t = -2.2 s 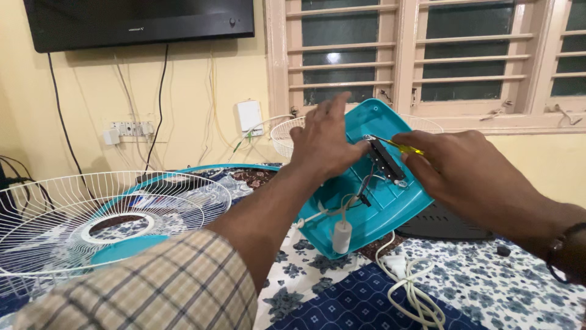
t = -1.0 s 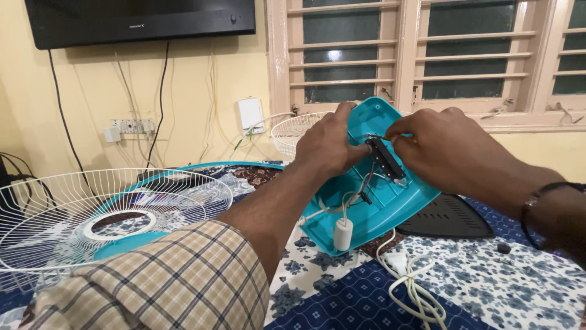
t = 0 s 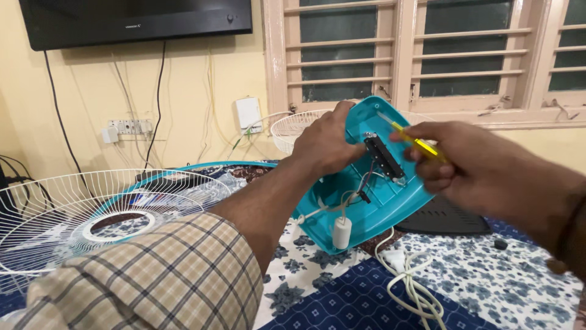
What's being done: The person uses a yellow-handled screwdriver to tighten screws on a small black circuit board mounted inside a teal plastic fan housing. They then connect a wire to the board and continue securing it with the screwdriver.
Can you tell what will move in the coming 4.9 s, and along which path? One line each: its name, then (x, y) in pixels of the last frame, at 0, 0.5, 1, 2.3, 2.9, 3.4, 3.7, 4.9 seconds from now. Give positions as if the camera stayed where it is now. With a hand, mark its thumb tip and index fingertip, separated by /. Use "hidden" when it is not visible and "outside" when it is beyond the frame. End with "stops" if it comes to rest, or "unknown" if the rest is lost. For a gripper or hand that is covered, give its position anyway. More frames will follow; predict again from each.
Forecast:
yellow-handled screwdriver: (412, 139) (418, 138) (410, 143) (398, 156) (417, 142) (411, 147) (405, 142) (415, 140)
left hand: (363, 151)/(351, 107) (369, 154)/(346, 120) (369, 162)/(345, 119) (369, 159)/(345, 117) (379, 155)/(348, 118) (376, 151)/(346, 114) (378, 153)/(345, 109) (372, 159)/(345, 119)
right hand: (413, 133)/(406, 147) (418, 148)/(416, 134) (405, 153)/(403, 139) (415, 153)/(406, 162) (420, 152)/(416, 136) (414, 158)/(411, 144) (407, 148)/(407, 145) (421, 129)/(414, 141)

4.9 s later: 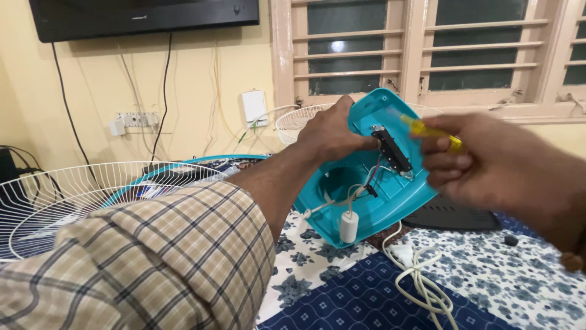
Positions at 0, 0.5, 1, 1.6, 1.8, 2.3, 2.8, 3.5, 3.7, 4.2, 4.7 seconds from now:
teal plastic fan housing: (368, 170) (374, 171) (381, 172) (382, 171) (366, 167) (358, 165) (356, 164) (349, 166) stops
yellow-handled screwdriver: (423, 129) (430, 122) (421, 137) (422, 148) (409, 145) (414, 134) (416, 136) (400, 132) (390, 131) stops
left hand: (379, 149)/(351, 108) (383, 147)/(357, 108) (401, 164)/(365, 112) (412, 156)/(358, 107) (388, 145)/(336, 114) (366, 141)/(313, 108) (361, 137)/(314, 114) (365, 141)/(335, 101) (366, 141)/(334, 105) stops
right hand: (430, 117)/(422, 130) (429, 128)/(436, 121) (422, 147)/(422, 130) (430, 157)/(427, 151) (411, 154)/(411, 147) (407, 138)/(415, 129) (418, 142)/(418, 137) (399, 140)/(393, 126) (384, 135)/(380, 123) stops

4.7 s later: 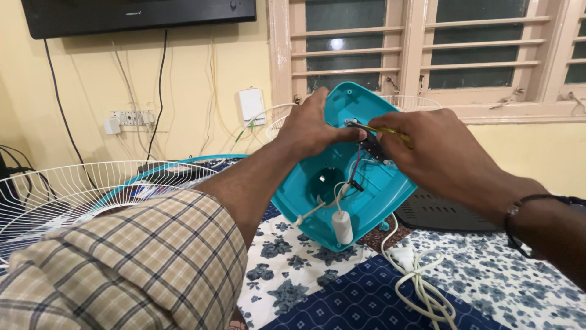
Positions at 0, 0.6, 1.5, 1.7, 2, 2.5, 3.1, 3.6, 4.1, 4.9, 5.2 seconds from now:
yellow-handled screwdriver: (385, 130) (380, 131) (361, 132) (363, 134) (393, 140) (423, 106) (390, 129) (385, 132) (381, 130) (378, 131) (374, 138)
left hand: (364, 141)/(334, 103) (364, 141)/(333, 106) (358, 141)/(325, 106) (352, 135)/(326, 106) (359, 141)/(327, 111) (359, 146)/(334, 107) stops
right hand: (383, 136)/(374, 123) (376, 137)/(374, 126) (369, 134)/(359, 146) (376, 137)/(359, 139) (401, 131)/(378, 146) (429, 116)/(435, 102) (395, 136)/(384, 126) (385, 138)/(375, 124) (382, 137)/(371, 122) (378, 129)/(374, 132) (388, 134)/(382, 141)

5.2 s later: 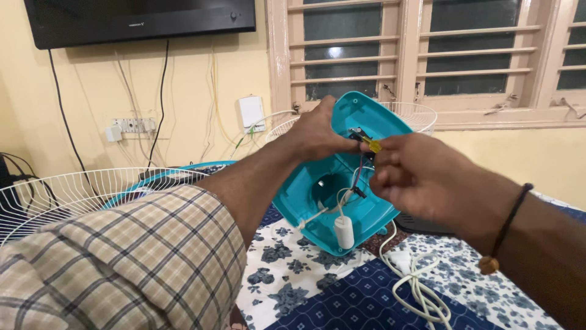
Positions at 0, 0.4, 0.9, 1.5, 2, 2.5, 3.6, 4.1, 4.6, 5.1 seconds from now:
yellow-handled screwdriver: (373, 145) (406, 138) (395, 134) (388, 133) (384, 133) (384, 133) (370, 161) (401, 124) (386, 133) (384, 135)
right hand: (386, 141)/(380, 148) (411, 127)/(405, 137) (391, 144)/(385, 126) (395, 141)/(387, 136) (393, 142)/(388, 138) (385, 141)/(381, 134) (391, 161)/(365, 171) (408, 130)/(412, 134) (390, 142)/(393, 136) (388, 143)/(389, 138)

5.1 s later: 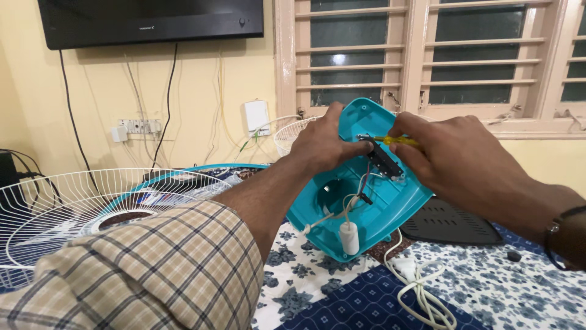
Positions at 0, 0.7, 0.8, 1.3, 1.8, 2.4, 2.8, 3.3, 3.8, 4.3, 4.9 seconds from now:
yellow-handled screwdriver: (392, 140) (389, 139) (385, 141) (391, 149) (401, 117) (389, 135) (389, 135) (384, 137) (374, 143) (375, 153) (405, 119)
left hand: (372, 150)/(346, 117) (370, 156)/(342, 111) (369, 157)/(341, 112) (363, 153)/(336, 113) (364, 157)/(338, 117) (365, 159)/(337, 112) (366, 158)/(337, 111) (365, 159)/(338, 114) (363, 159)/(335, 110) (357, 155)/(332, 112) (368, 154)/(339, 118)
right hand: (396, 149)/(397, 144) (394, 138)/(403, 141) (392, 140)/(399, 146) (407, 141)/(410, 155) (418, 132)/(414, 118) (398, 153)/(392, 133) (398, 150)/(389, 133) (387, 142)/(389, 141) (383, 142)/(381, 154) (390, 149)/(363, 158) (416, 113)/(420, 144)

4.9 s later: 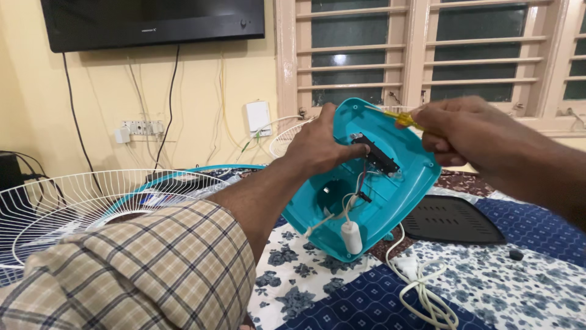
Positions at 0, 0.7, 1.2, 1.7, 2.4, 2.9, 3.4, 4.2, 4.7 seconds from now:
yellow-handled screwdriver: (403, 118) (410, 109) (404, 134) (398, 136) (390, 140) (393, 153) (420, 122) (401, 137) (391, 133)
left hand: (368, 154)/(338, 118) (375, 151)/(345, 115) (378, 154)/(346, 116) (379, 155)/(346, 116) (377, 157)/(345, 115) (378, 157)/(348, 110) (382, 160)/(352, 116) stops
right hand: (414, 112)/(418, 143) (425, 126)/(417, 111) (409, 147)/(403, 133) (411, 150)/(406, 136) (402, 139)/(397, 146) (411, 152)/(386, 162) (435, 122)/(433, 127) (416, 144)/(410, 139) (394, 134)/(398, 134)

